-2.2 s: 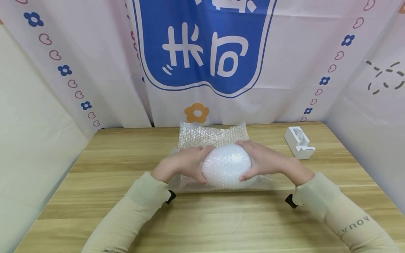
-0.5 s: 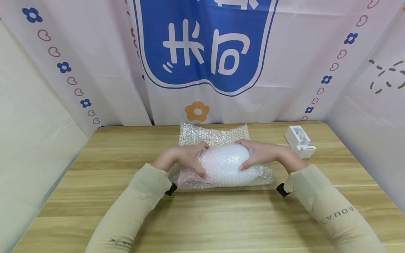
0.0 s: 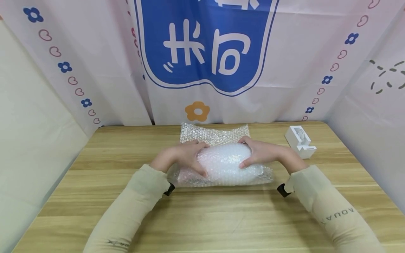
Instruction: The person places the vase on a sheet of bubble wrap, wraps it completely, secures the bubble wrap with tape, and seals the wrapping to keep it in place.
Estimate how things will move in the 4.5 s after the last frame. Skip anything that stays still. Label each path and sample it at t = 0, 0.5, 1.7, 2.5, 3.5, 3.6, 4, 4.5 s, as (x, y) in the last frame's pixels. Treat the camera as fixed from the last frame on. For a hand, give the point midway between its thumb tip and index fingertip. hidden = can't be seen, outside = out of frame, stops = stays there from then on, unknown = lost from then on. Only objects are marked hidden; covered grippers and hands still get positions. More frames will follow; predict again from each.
left hand: (203, 161) (199, 161) (202, 159) (198, 162) (195, 164) (195, 164) (194, 161) (194, 160)

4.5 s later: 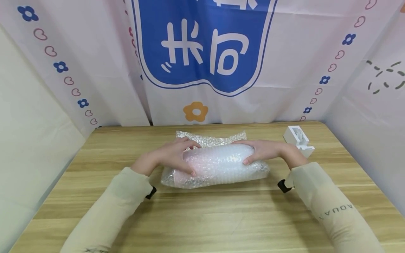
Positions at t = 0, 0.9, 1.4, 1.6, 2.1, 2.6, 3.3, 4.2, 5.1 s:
left hand: (193, 161) (194, 169) (193, 164) (192, 163) (193, 163) (194, 162) (192, 163) (192, 162) (192, 160)

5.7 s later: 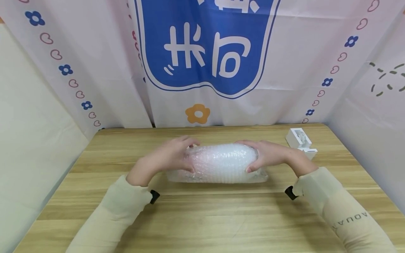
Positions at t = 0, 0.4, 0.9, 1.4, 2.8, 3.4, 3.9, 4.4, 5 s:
left hand: (192, 158) (190, 158) (189, 154) (189, 153) (186, 152) (187, 156) (195, 161) (191, 165) (192, 166)

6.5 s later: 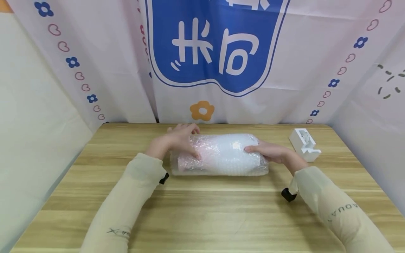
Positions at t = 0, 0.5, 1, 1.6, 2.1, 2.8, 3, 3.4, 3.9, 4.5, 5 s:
left hand: (196, 147) (194, 146) (192, 150) (191, 150) (193, 150) stops
right hand: (240, 142) (241, 141) (243, 137) (237, 134) (238, 153) (241, 155) (241, 154) stops

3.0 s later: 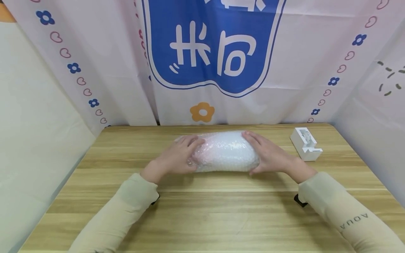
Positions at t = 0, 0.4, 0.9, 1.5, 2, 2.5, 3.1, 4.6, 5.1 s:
pink and white vase: (222, 151) (222, 151) (222, 151) (223, 151) (224, 153) (223, 157) (223, 161) stops
clear bubble wrap sheet: (222, 152) (222, 152) (222, 151) (223, 151) (224, 154) (223, 157) (223, 164) stops

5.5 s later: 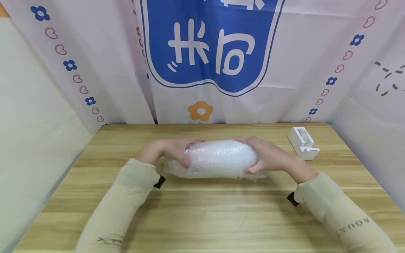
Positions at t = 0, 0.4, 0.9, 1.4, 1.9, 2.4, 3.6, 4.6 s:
pink and white vase: (219, 158) (219, 155) (220, 152) (219, 151) (219, 150) (220, 148) (222, 152) (223, 155)
clear bubble wrap sheet: (218, 160) (218, 157) (219, 154) (219, 153) (219, 152) (221, 150) (223, 154) (224, 158)
right hand: (235, 155) (234, 151) (234, 147) (234, 144) (233, 142) (233, 140) (234, 141) (236, 145)

